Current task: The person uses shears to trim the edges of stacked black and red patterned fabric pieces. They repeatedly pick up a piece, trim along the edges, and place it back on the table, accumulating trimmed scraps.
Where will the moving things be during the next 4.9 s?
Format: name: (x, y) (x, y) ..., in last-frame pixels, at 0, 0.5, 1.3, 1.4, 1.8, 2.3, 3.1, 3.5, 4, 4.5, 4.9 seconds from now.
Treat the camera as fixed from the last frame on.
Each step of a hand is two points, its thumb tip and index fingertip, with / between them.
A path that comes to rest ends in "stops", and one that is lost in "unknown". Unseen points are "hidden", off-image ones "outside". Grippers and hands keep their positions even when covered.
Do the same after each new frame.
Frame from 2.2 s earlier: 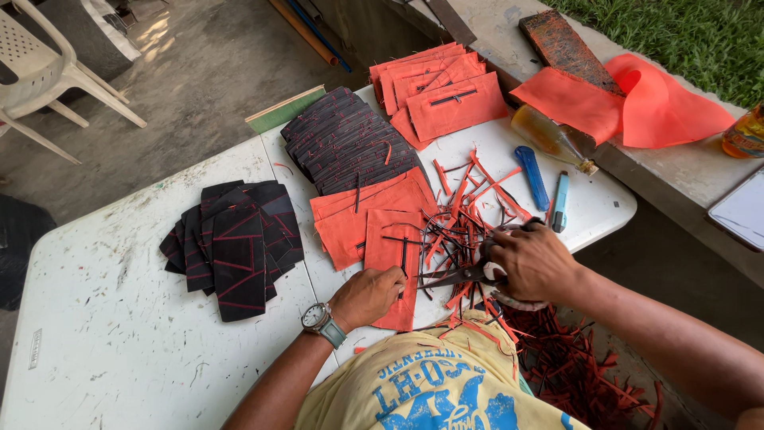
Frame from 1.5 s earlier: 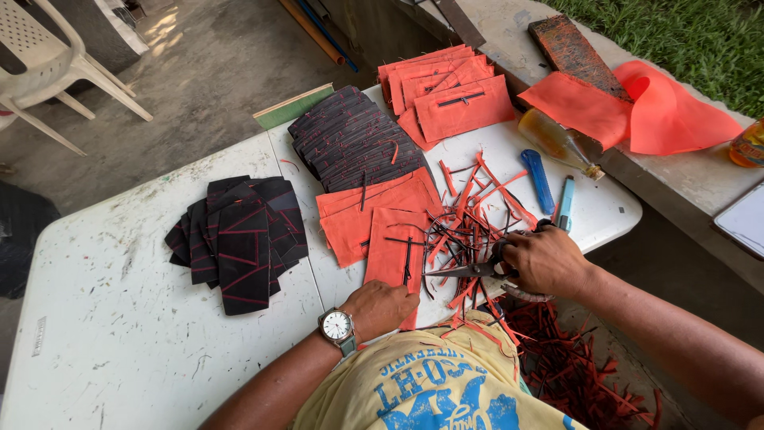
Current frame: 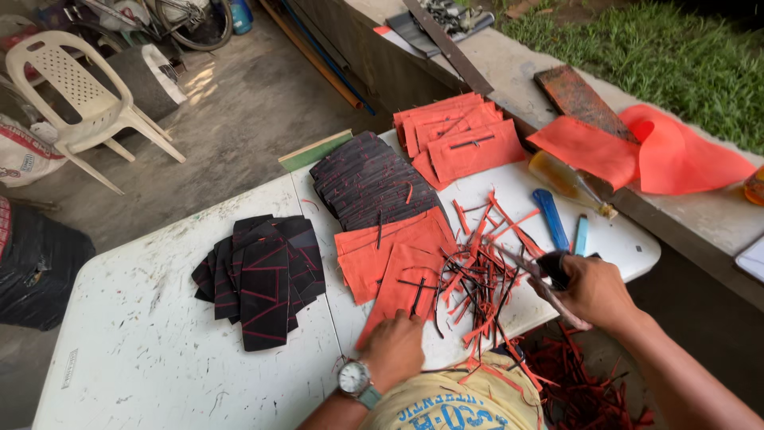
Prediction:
large metal shears: (537, 270) (507, 247) (470, 261) (438, 283) (405, 291) (403, 289) (398, 287) (407, 286) (416, 286) (448, 276) (506, 231)
black red-stitched fabric piece with orange lining: (402, 294) (451, 280) (320, 261) (314, 256) (301, 259) (298, 264) (300, 275) (308, 277) (323, 290) (332, 267) (410, 219)
left hand: (416, 339)/(411, 328) (428, 380)/(424, 358) (392, 271)/(389, 254) (382, 257)/(374, 252) (371, 255)/(357, 232) (367, 255)/(355, 230) (363, 268)/(345, 243) (366, 271)/(350, 244) (383, 287)/(376, 266) (392, 296)/(384, 268) (395, 383)/(406, 374)
right hand: (534, 286)/(547, 270) (470, 289)/(467, 262) (463, 283)/(454, 283) (437, 284)/(422, 294) (396, 319)/(392, 301) (397, 311)/(398, 314) (387, 313)/(389, 310) (395, 306)/(391, 307) (403, 306)/(405, 314) (434, 291)/(427, 294) (468, 276)/(462, 255)

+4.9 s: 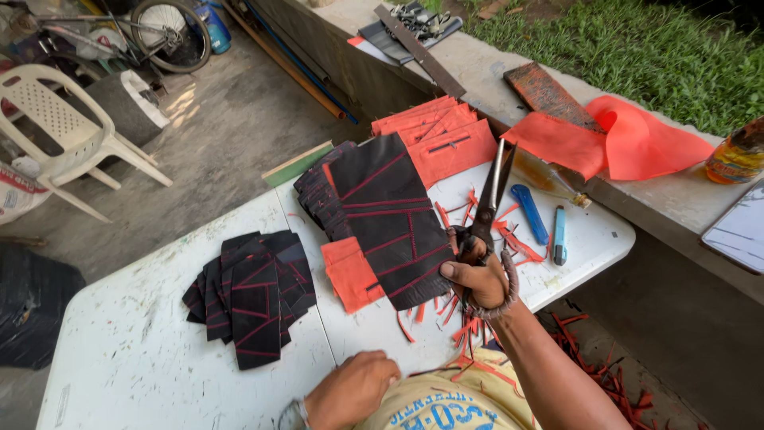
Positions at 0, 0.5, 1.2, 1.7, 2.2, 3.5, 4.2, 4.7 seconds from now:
large metal shears: (483, 225) (477, 234) (403, 309) (402, 305) (401, 311) (404, 317) stops
black red-stitched fabric piece with orange lining: (392, 221) (393, 246) (299, 232) (298, 236) (301, 245) (324, 256) (337, 269) (332, 276)
left hand: (390, 383)/(400, 374) (365, 295)/(381, 282) (331, 263)/(330, 248) (333, 266)/(332, 256) (335, 274)/(337, 267) (345, 287)/(343, 274) (356, 301)/(356, 288) (325, 278)/(321, 246)
right hand: (450, 272)/(444, 252) (439, 277)/(438, 267) (396, 340)/(396, 330) (398, 332)/(399, 323) (396, 333)/(396, 319) (397, 337)/(402, 342) (400, 330)/(404, 331) (394, 336)/(408, 343)

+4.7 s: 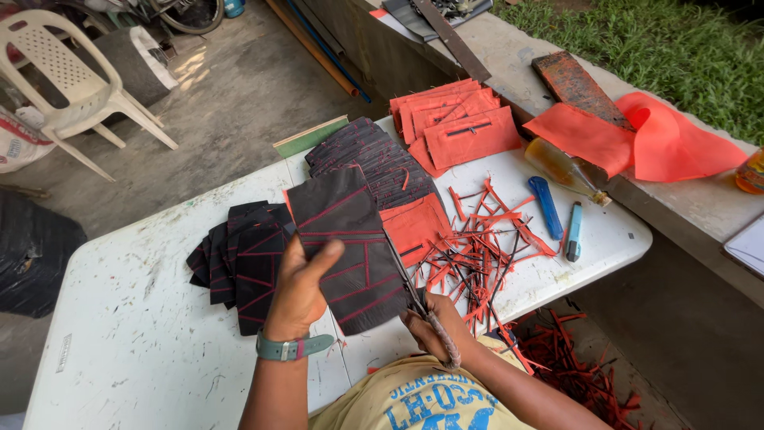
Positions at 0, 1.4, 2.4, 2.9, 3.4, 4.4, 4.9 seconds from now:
large metal shears: (418, 301) (424, 293) (428, 297) (428, 299) (426, 282) (491, 209) (430, 267)
black red-stitched fabric piece with orange lining: (350, 251) (384, 300) (387, 301) (387, 304) (391, 320) (408, 259) (311, 242)
left hand: (344, 252)/(341, 220) (378, 295)/(380, 277) (382, 295)/(382, 278) (384, 294)/(386, 277) (389, 308)/(392, 291) (414, 291)/(417, 264) (368, 242)/(357, 221)
right hand: (404, 316)/(417, 324) (403, 311)/(397, 290) (403, 314)/(400, 286) (409, 311)/(406, 305) (411, 301)/(403, 286) (459, 234)/(448, 217) (415, 291)/(410, 285)

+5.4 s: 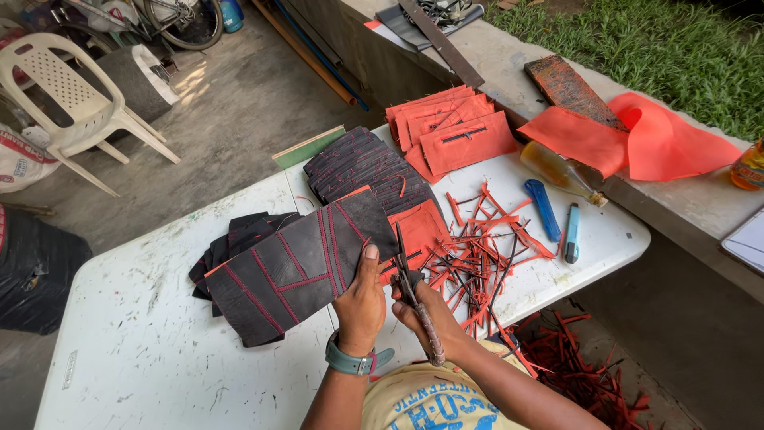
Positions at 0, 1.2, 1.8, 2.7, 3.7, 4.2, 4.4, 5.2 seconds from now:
large metal shears: (408, 287) (411, 285) (420, 281) (412, 298) (415, 297) (415, 300) stops
black red-stitched fabric piece with orange lining: (302, 265) (303, 258) (321, 276) (306, 223) (313, 225) (317, 229) (326, 238) (332, 246)
left hand: (370, 252)/(374, 241) (370, 251)/(370, 236) (386, 275)/(387, 263) (343, 266)/(343, 241) (351, 267)/(351, 247) (349, 263)/(349, 243) (357, 271)/(359, 251) (360, 279)/(362, 256)
right hand: (397, 307)/(400, 297) (396, 302)/(407, 312) (404, 291)/(410, 302) (403, 327)/(402, 315) (413, 328)/(410, 316) (414, 327)/(411, 326) (411, 328)/(408, 320) (415, 327)/(413, 326)

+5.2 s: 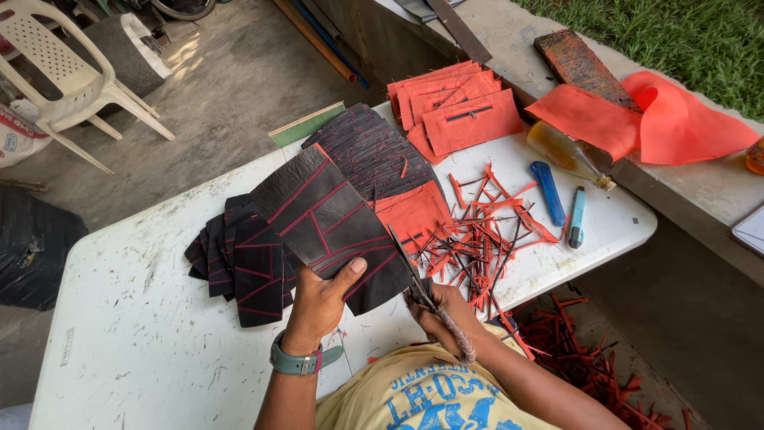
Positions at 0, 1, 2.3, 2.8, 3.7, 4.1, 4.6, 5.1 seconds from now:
large metal shears: (421, 288) (425, 290) (424, 264) (427, 262) (471, 284) (479, 246) (482, 246) (490, 256)
black red-stitched fabric piece with orange lining: (333, 229) (350, 242) (375, 259) (379, 266) (420, 296) (256, 258) stops
black red-stitched fabric piece with orange lining: (414, 217) (414, 217) (414, 217) (414, 217) (414, 217) (414, 217) (382, 229) (399, 246)
left hand: (362, 264)/(364, 241) (375, 274)/(377, 251) (373, 266)/(362, 234) (380, 273)/(369, 238) (409, 297)/(404, 254) (252, 270)/(223, 243) (367, 264)/(381, 254) (401, 272)/(395, 269)
right hand: (416, 313)/(415, 312) (415, 310)/(406, 297) (403, 280)/(398, 271) (405, 273)/(404, 270) (445, 247)/(425, 251) (463, 255)/(466, 269) (470, 266)/(485, 278) (484, 274)/(502, 277)

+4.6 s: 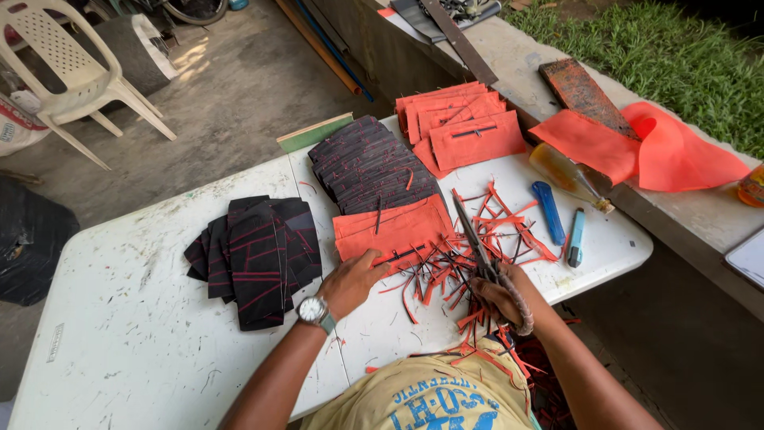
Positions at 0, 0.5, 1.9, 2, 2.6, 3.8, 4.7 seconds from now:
large metal shears: (485, 263) (492, 274) (489, 306) (501, 298) (501, 315) (522, 290) (494, 282)
black red-stitched fabric piece with orange lining: (396, 241) (407, 259) (413, 293) (413, 293) (413, 293) (407, 290) (445, 326)
left hand: (370, 275)/(385, 266) (403, 285)/(397, 281) (424, 307)/(421, 308) (424, 310)/(421, 312) (418, 317)/(415, 317) (454, 347)/(416, 351) (445, 377)/(466, 342)
right hand: (473, 282)/(487, 294) (487, 291)/(504, 294) (514, 293)/(531, 297) (527, 289)/(541, 291) (522, 318)/(533, 301) (544, 298)/(547, 290) (485, 334)/(469, 285)

